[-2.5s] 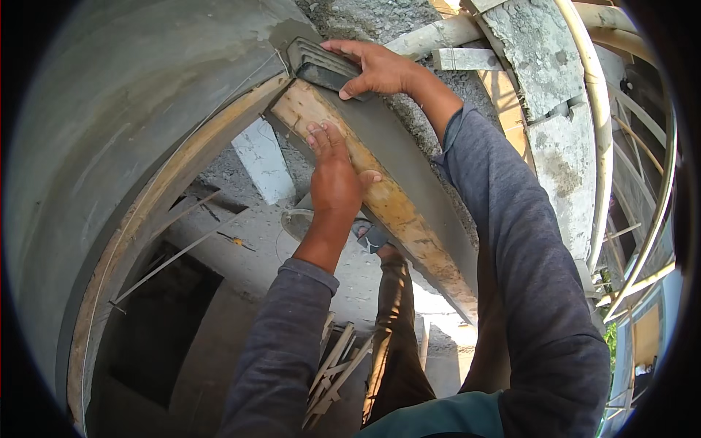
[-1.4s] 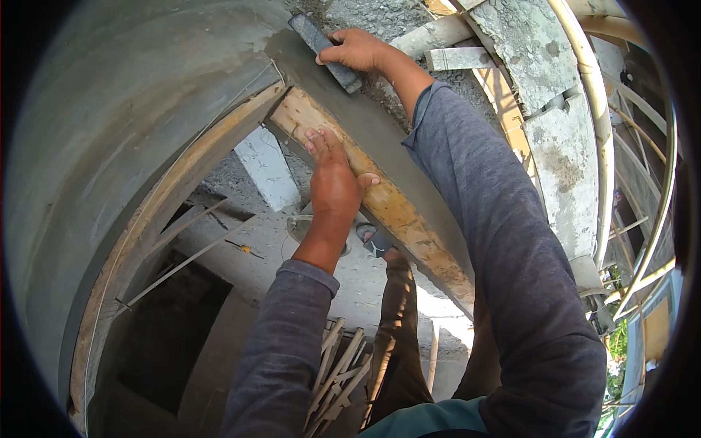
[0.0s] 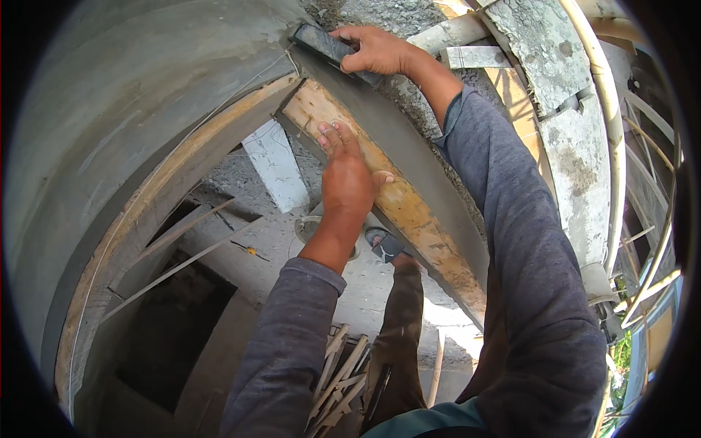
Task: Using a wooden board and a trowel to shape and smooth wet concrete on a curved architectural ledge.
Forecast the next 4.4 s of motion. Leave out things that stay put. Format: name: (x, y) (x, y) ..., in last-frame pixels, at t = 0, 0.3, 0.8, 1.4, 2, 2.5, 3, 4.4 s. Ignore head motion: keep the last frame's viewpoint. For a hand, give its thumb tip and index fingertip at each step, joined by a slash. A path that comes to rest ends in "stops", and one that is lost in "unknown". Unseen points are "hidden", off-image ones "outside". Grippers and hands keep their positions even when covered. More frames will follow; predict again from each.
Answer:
dark rectangular hand float (trowel): (333, 51) (342, 62) (347, 51) (445, 181) (427, 186) (397, 122) (511, 235) (431, 179)
left hand: (389, 178)/(336, 123) (386, 179)/(333, 123) (387, 178)/(333, 122) (384, 177)/(329, 121) (380, 176)/(327, 121) (377, 174)/(325, 119) (381, 158)/(331, 109) (431, 235)/(401, 199)
right hand: (342, 67)/(328, 40) (355, 81)/(336, 55) (349, 68)/(340, 37) (456, 194)/(426, 151) (447, 202)/(419, 162) (422, 151)/(395, 106) (512, 271)/(518, 223) (449, 202)/(432, 164)

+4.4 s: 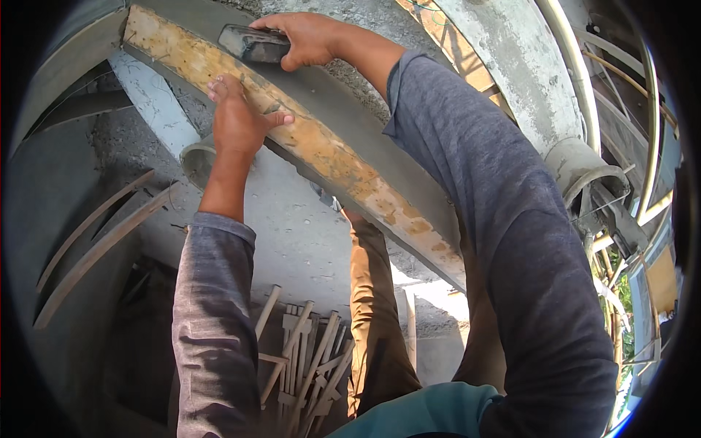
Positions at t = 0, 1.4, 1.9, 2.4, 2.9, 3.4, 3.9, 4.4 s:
dark rectangular hand float (trowel): (257, 45) (370, 111) (303, 71) (352, 101) (377, 118) (339, 74) (279, 37) (316, 92)
right hand: (293, 66)/(258, 31) (386, 140)/(362, 95) (329, 94)/(301, 56) (343, 105)/(354, 80) (366, 121)/(372, 100) (321, 72)/(339, 66) (272, 48)/(273, 21) (346, 105)/(304, 71)

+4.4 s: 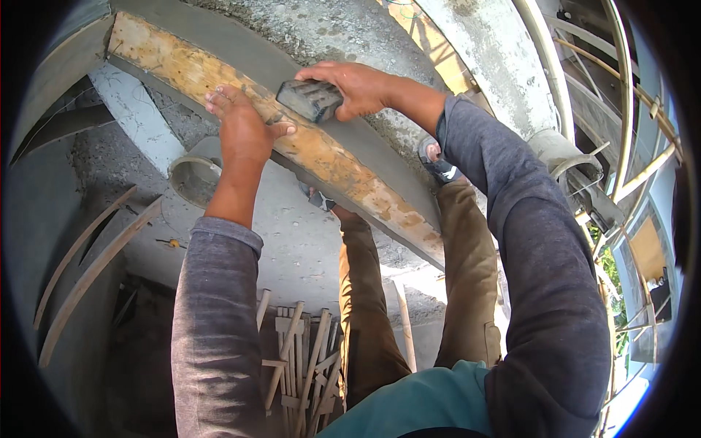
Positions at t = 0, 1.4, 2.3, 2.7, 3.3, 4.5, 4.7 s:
dark rectangular hand float (trowel): (311, 100) (351, 110) (419, 197) (409, 179) (422, 196) (435, 211) (399, 184)
left hand: (291, 127)/(219, 88) (270, 124)/(213, 87) stops
right hand: (340, 111)/(299, 79) (373, 138)/(357, 101) (420, 200)/(423, 191) (409, 185)/(415, 176) (416, 192)/(425, 187) (427, 202)/(437, 192) (402, 191)/(407, 172)

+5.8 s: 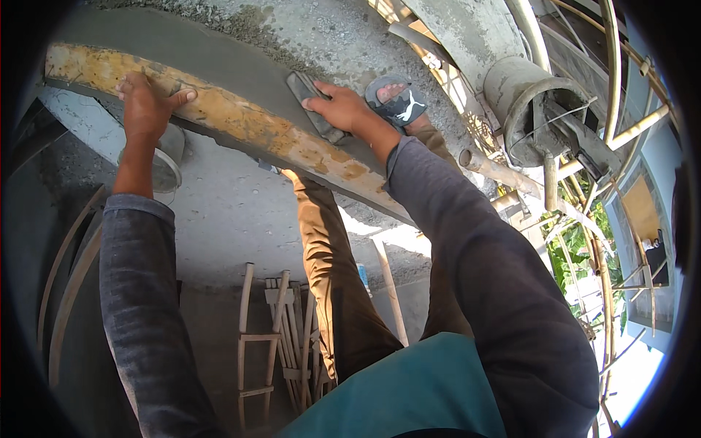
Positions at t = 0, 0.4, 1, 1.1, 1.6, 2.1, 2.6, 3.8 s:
dark rectangular hand float (trowel): (318, 107) (408, 192) (522, 242) (521, 278) (512, 319) (470, 236) (388, 167) (354, 129)
left hand: (189, 93)/(136, 74) (188, 89)/(140, 71) (298, 152)/(246, 142) (314, 207)/(278, 195) (300, 236)/(276, 235) (305, 142)/(263, 150) (298, 141)/(258, 135) (303, 144)/(266, 134)
right hand: (308, 109)/(320, 86) (390, 173)/(399, 178) (537, 253)/(528, 214) (535, 288)/(529, 263) (521, 331)/(520, 310) (470, 249)/(475, 222) (395, 181)/(388, 150) (354, 137)/(351, 109)

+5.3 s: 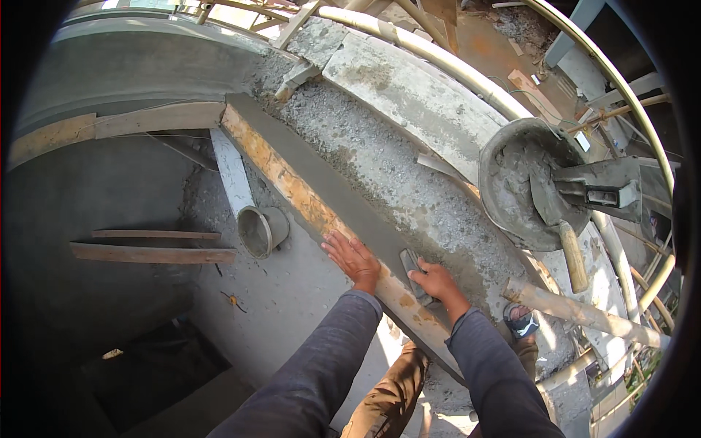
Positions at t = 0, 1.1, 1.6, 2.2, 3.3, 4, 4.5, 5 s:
dark rectangular hand float (trowel): (416, 276) (396, 255) (478, 343) (435, 301) (446, 312) (463, 325) (480, 337) (471, 337)
right hand: (414, 278)/(424, 263) (393, 258)/(404, 243) (464, 329)/(478, 322) (430, 298)/(437, 284) (443, 309)/(452, 299) (462, 328)/(470, 314) (476, 337)/(485, 325) (472, 341)/(482, 330)

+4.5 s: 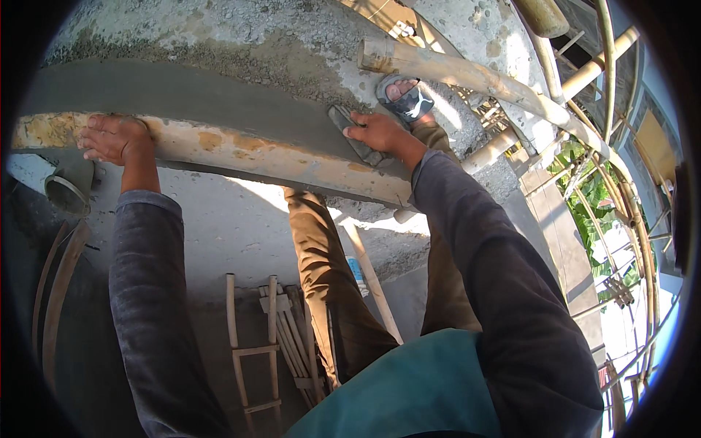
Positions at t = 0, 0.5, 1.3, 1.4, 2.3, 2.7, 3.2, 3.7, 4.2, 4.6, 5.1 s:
dark rectangular hand float (trowel): (358, 135) (345, 140) (405, 163) (387, 150) (312, 132) (270, 117) (197, 101) (405, 181) (375, 142) (357, 144) (350, 147)
left hand: (93, 116)/(83, 127) (94, 116)/(84, 130) (94, 115)/(84, 129) (94, 115)/(84, 129) (94, 116)/(83, 132) (96, 115)/(85, 132) (104, 114)/(90, 130) (111, 101)/(92, 126) (153, 101)/(138, 136) (154, 102)/(152, 134) (158, 103)/(148, 143)
right hand: (352, 136)/(358, 117) (349, 144)/(356, 125) (387, 154)/(398, 150) (377, 143)/(382, 139) (312, 146)/(305, 111) (265, 128)/(259, 94) (200, 109)/(199, 78) (383, 168)/(397, 160) (368, 145)/(382, 106) (354, 148)/(368, 105) (346, 151)/(362, 109)

